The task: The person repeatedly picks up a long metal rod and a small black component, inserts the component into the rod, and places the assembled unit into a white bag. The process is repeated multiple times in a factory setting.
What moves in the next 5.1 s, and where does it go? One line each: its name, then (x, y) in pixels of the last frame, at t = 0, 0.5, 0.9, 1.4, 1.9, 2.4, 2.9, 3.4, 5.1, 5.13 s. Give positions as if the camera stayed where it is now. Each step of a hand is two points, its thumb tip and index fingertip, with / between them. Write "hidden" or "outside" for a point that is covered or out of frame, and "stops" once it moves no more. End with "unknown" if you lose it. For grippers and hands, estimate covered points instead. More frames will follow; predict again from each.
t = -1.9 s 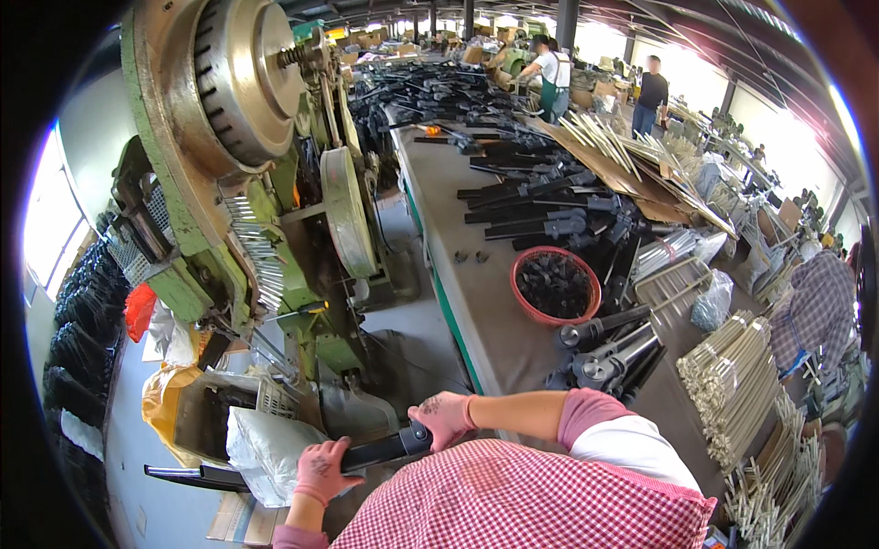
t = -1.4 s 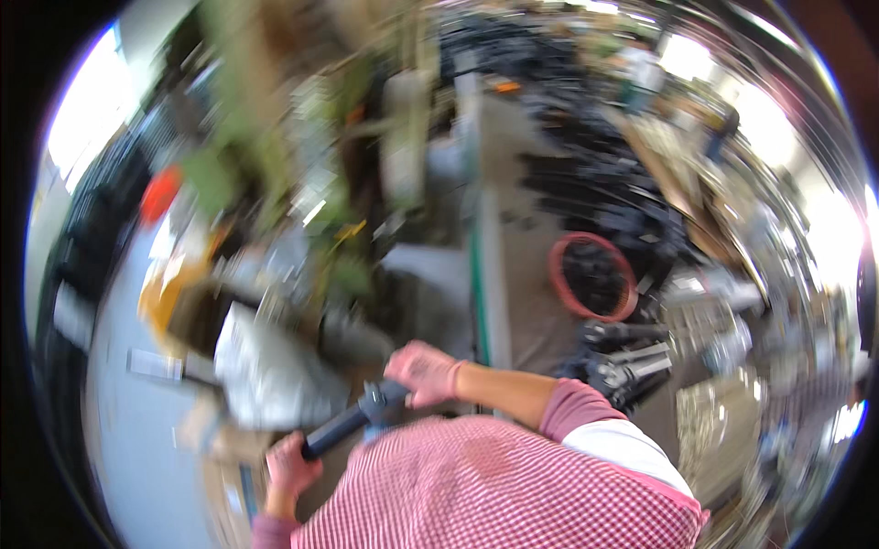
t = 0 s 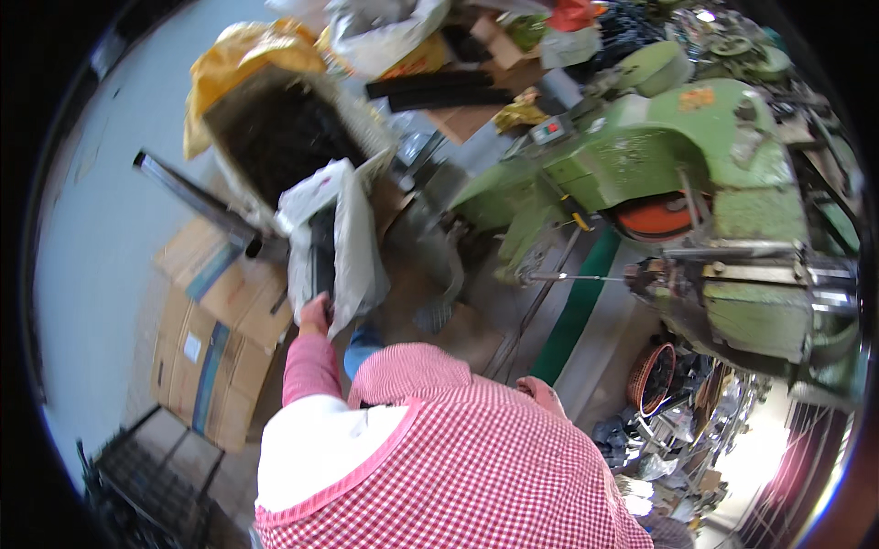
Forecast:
black metal rod with gray joint: (623, 451) (623, 451) (623, 451) (627, 456) (662, 344) (631, 309) (684, 321) (685, 348) (598, 239) (597, 238)
small black plastic clip: (652, 304) (652, 304) (652, 304) (652, 304) (652, 304) (634, 300) (655, 356) (659, 378) hidden hidden
left hand: (324, 295)/(325, 303) (359, 260)/(360, 258) (410, 256)/(411, 256) (500, 321)/(499, 318) (666, 341)/(656, 343) (623, 311)/(620, 317) (692, 313)/(679, 324) (697, 341)/(685, 350) (566, 258)/(572, 244) (568, 256)/(573, 243)
right hand: (513, 394)/(521, 383) (496, 388)/(496, 383) (568, 433)/(572, 439) (615, 446)/(612, 452) (630, 379)/(637, 362) (624, 295)/(627, 298) (645, 366)/(645, 356) (659, 382)/(652, 374) (603, 276)/(588, 268) (602, 275)/(588, 268)

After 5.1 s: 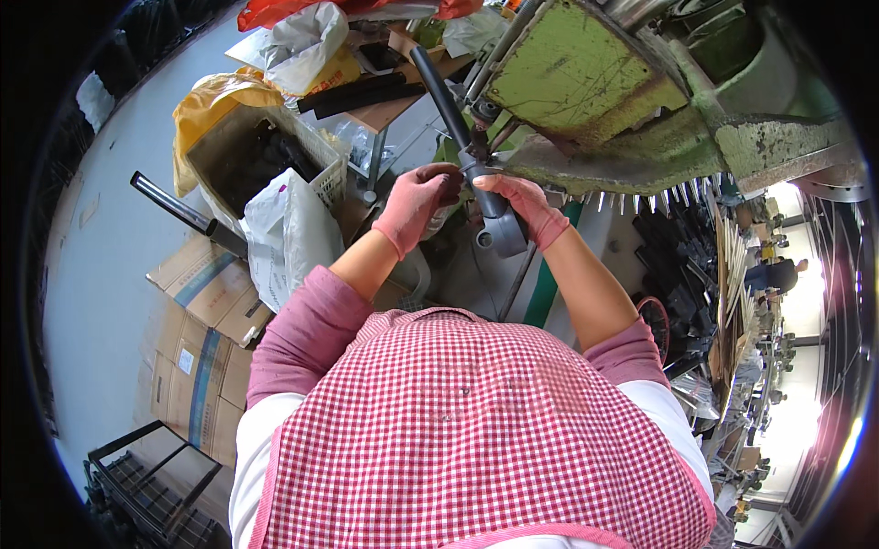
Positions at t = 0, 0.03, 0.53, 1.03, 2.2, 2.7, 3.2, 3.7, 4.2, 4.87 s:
black metal rod with gray joint: (468, 151) (467, 151) (437, 145) (424, 149) (523, 301) (475, 365) (352, 407) (253, 294) hidden hidden
left hand: (445, 178)/(456, 170) (445, 175)/(457, 168) (445, 137)/(448, 157) (433, 148)/(434, 156) (408, 238)/(402, 245) (463, 306)/(455, 315) (241, 389)/(199, 385) (277, 350)/(260, 338) (290, 266)/(302, 270) (349, 243)/(348, 250)
right hand: (482, 182)/(477, 187) (481, 182)/(477, 187) (454, 206)/(476, 193) (445, 214)/(466, 205) (508, 330)/(511, 342) (495, 419)/(500, 395) (435, 414)/(425, 379) (383, 317)/(377, 294) (462, 345)/(471, 335) (553, 357)/(564, 368)

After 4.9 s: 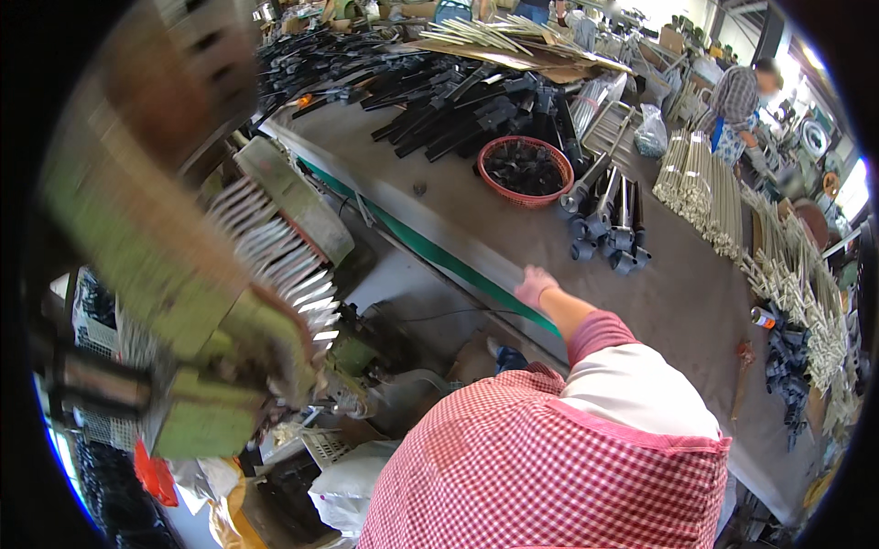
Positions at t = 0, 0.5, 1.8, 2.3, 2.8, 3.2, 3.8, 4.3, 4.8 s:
black metal rod with gray joint: (586, 183) (588, 180) (406, 204) (387, 225) (394, 213) (397, 216) (418, 224) (411, 231) (421, 229)
small black plastic clip: (420, 188) (420, 188) (420, 188) (420, 188) (420, 188) (440, 205) (431, 110) (427, 109) (460, 265)
left hand: (374, 460)/(381, 459) (428, 357)/(430, 361) (397, 237)/(411, 239) (386, 259)/(394, 259) (395, 254)/(402, 255) (395, 249)/(398, 249) (412, 236)/(419, 238) (391, 235)/(408, 244) (406, 216)/(421, 227)
right hand: (519, 287)/(534, 273) (569, 198)/(576, 210) (428, 203)/(432, 184) (430, 206)/(435, 191) (425, 217)/(426, 205) (437, 219)/(442, 215) (427, 119)/(433, 129) (449, 110)/(432, 110) (473, 256)/(464, 260)

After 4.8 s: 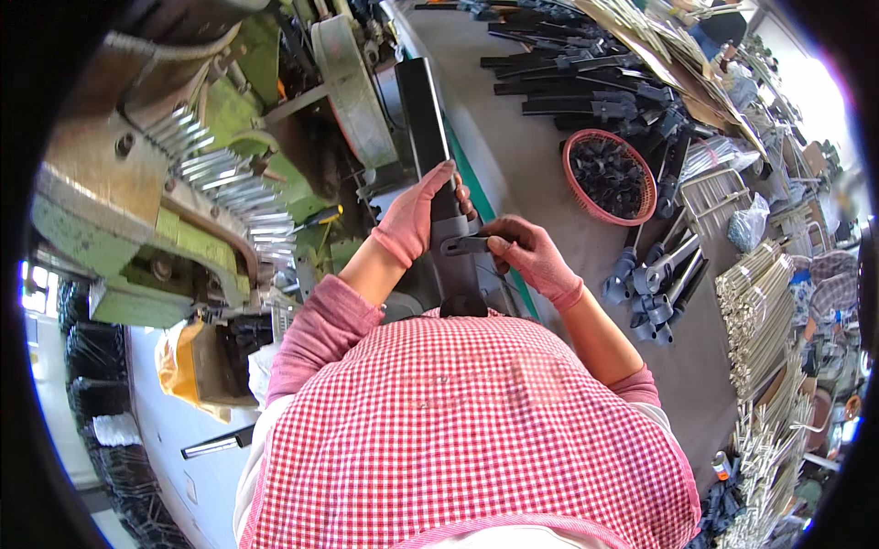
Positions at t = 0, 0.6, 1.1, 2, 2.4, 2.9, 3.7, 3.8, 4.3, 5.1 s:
black metal rod with gray joint: (441, 189) (386, 245) (297, 280) (265, 293) (265, 290) (254, 294) (407, 335) (420, 355) (380, 420) (312, 410)
small black plastic clip: (467, 246) (410, 271) hidden hidden hidden hidden hidden hidden hidden hidden
white woven bag: (262, 371) (262, 371) (262, 371) (262, 371) (262, 371) (262, 371) (262, 371) (262, 371) (262, 371) (294, 400)
left hand: (444, 162)/(455, 181) (365, 217)/(383, 226) (283, 314)/(269, 298) (258, 284)/(274, 291) (261, 283)/(276, 290) (259, 288)/(273, 297) (367, 329)/(388, 326) (392, 334)/(405, 334) (327, 417)/(336, 424) (310, 425)/(310, 437)
right hand: (492, 241)/(483, 238) (415, 308)/(435, 259) (284, 283)/(294, 275) (301, 316)/(307, 279) (303, 315)/(309, 280) (301, 320)/(307, 279) (483, 384)/(479, 334) (491, 394)/(490, 337) (463, 424)/(448, 391) (336, 424)/(339, 407)

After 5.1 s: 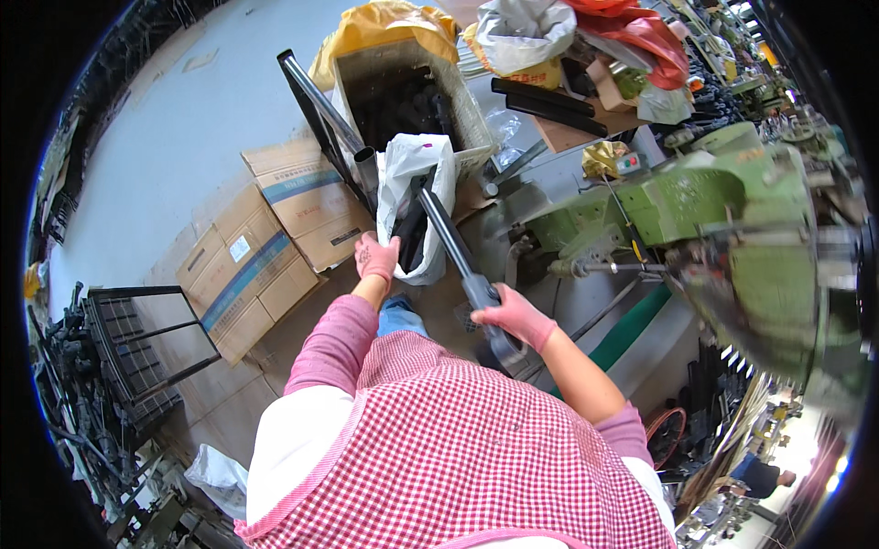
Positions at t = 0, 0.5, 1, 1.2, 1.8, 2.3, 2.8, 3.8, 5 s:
black metal rod with gray joint: (467, 272) (425, 198) hidden hidden hidden hidden hidden hidden hidden
small black plastic clip: hidden hidden hidden hidden hidden hidden hidden (652, 428) (689, 463)
white woven bag: (415, 206) (412, 197) (437, 205) (437, 205) (437, 205) hidden hidden hidden hidden
left hand: (397, 238)/(372, 234) (387, 263)/(382, 273) (392, 254)/(383, 254) (413, 244)/(402, 242) (506, 342)/(497, 335) (640, 417)/(643, 415) (643, 426)/(648, 425) (648, 430)/(651, 428) (682, 471)/(678, 472)
right hand: (473, 314)/(479, 303) (412, 243)/(426, 230) (519, 335)/(515, 340) (520, 376)/(515, 381) (511, 481)/(506, 478) (630, 447)/(632, 449) (616, 430)/(613, 439) (632, 439)/(627, 439) (681, 474)/(675, 469)

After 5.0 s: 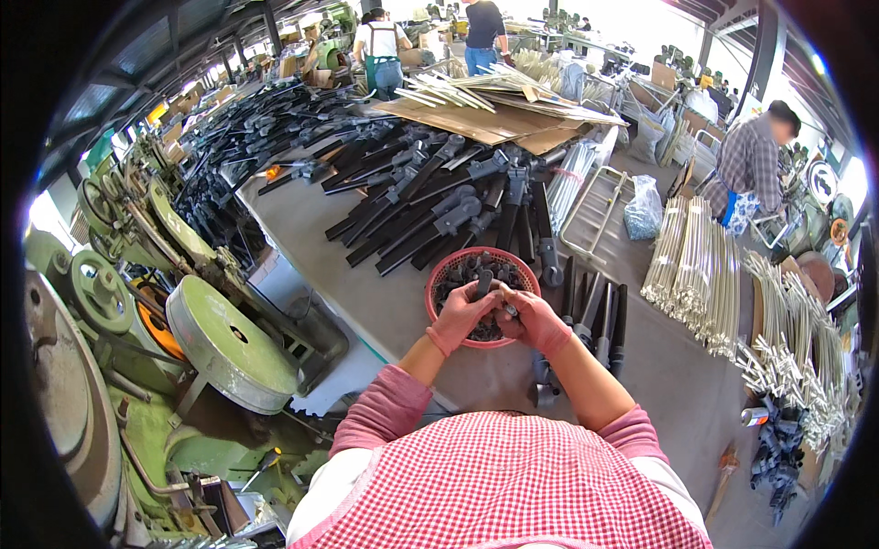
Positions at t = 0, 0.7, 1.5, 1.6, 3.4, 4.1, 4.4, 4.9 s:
small black plastic clip: (482, 283) (491, 303) (503, 307) (500, 306) (496, 392) (490, 381) stops
small metal spring: (497, 287) (518, 321) (524, 325) (522, 323) hidden hidden hidden hidden
small metal spring: hidden hidden hidden hidden hidden hidden (536, 383) (543, 354)
left hand: (496, 295)/(503, 291) (508, 307)/(511, 311) (517, 314)/(515, 326) (515, 313)/(514, 325) (479, 303)/(488, 299) (482, 308)/(483, 307) (483, 299)/(477, 299) (472, 277)/(472, 278)
right hand: (504, 290)/(498, 304) (532, 320)/(518, 315) (546, 339)/(554, 333) (557, 337)/(561, 329) (492, 394)/(496, 393) (528, 367)/(524, 372) (544, 380)/(541, 390) (557, 349)/(545, 344)

